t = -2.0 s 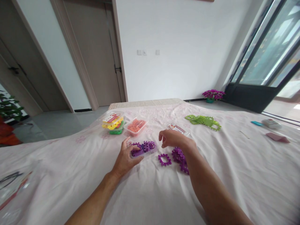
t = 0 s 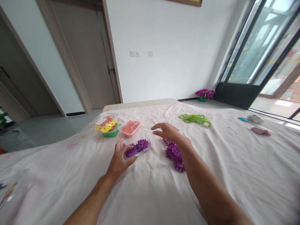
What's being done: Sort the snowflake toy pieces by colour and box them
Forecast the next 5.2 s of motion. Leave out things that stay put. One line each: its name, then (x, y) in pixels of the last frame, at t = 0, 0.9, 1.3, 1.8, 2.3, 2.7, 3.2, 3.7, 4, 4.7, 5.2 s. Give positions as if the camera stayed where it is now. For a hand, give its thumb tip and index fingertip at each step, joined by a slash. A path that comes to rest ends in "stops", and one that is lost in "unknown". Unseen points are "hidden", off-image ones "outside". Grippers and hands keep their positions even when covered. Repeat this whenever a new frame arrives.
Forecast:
clear plastic box: (138, 150) (140, 153) (140, 154) (143, 155) (145, 153) (143, 154) (140, 154) stops
purple snowflake frame piece: hidden (176, 143) (156, 140) (148, 148) hidden hidden hidden hidden hidden hidden hidden
solid purple square snowflake piece: (184, 148) (184, 148) (184, 148) (184, 148) (184, 148) (183, 145) (147, 143) (136, 153) (135, 153) (135, 153) hidden
purple snowflake lattice piece: hidden hidden hidden hidden hidden hidden hidden hidden hidden (168, 133) (140, 147)
left hand: (135, 156)/(133, 147) (136, 158)/(132, 143) (137, 160)/(133, 144) (140, 162)/(139, 148) (149, 164)/(151, 153) (142, 162)/(136, 142) (137, 161)/(130, 142) (137, 161)/(135, 147) (137, 161)/(136, 150) (137, 160)/(131, 141) (140, 162)/(132, 141)
right hand: (154, 133)/(151, 130) (178, 147)/(177, 145) (161, 141)/(159, 138) (174, 141)/(167, 138) (183, 144)/(181, 139) (184, 149)/(183, 145) (147, 148)/(143, 138) (140, 151)/(133, 151) (165, 135)/(162, 131) (169, 138)/(165, 130) (144, 151)/(136, 144)

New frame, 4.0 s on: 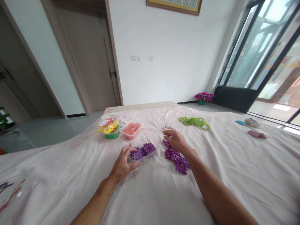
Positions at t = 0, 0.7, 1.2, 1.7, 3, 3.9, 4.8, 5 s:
purple snowflake lattice piece: hidden (168, 135) (141, 148) (140, 153) (138, 151) hidden hidden hidden
purple snowflake piece: hidden hidden hidden hidden (168, 136) (152, 146) stops
left hand: (138, 161)/(137, 151) (139, 160)/(133, 143) (141, 162)/(134, 142) (141, 162)/(140, 151) stops
right hand: (165, 137)/(162, 133) (169, 140)/(165, 132) (145, 152)/(138, 145) (145, 149)/(139, 146) (168, 138)/(168, 137) (155, 146)/(151, 144) (171, 141)/(171, 140) (170, 142)/(170, 139)

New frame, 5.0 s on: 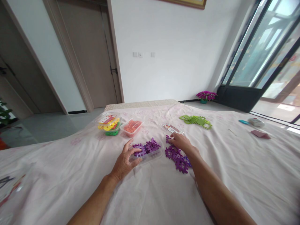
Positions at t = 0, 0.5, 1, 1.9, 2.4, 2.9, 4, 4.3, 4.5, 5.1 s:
purple snowflake piece: (169, 139) (165, 132) (140, 145) (141, 145) (141, 144) hidden hidden hidden hidden hidden
purple snowflake piece: (170, 152) (170, 152) (170, 152) (170, 152) (170, 152) (169, 151) (143, 143) (144, 144) (146, 143) hidden
left hand: (140, 158)/(141, 151) (140, 158)/(141, 151) (140, 159)/(141, 151) (140, 158)/(141, 151) (140, 157)/(141, 149) (139, 155)/(139, 147) (139, 155)/(140, 145) stops
right hand: (170, 141)/(171, 137) (164, 136)/(163, 134) (145, 144)/(140, 140) (148, 142)/(142, 143) (172, 146)/(168, 142) (171, 148)/(167, 148) (147, 143)/(144, 145) (146, 142)/(142, 144) (155, 137)/(151, 135) (175, 148)/(172, 145)

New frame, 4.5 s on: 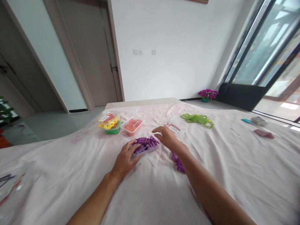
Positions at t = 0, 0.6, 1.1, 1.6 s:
purple snowflake ring piece: (175, 147) (174, 148) (154, 135) (140, 142)
right hand: (156, 136)/(152, 134) (176, 147)/(173, 144) (159, 132)/(158, 134) (150, 144)/(143, 144)

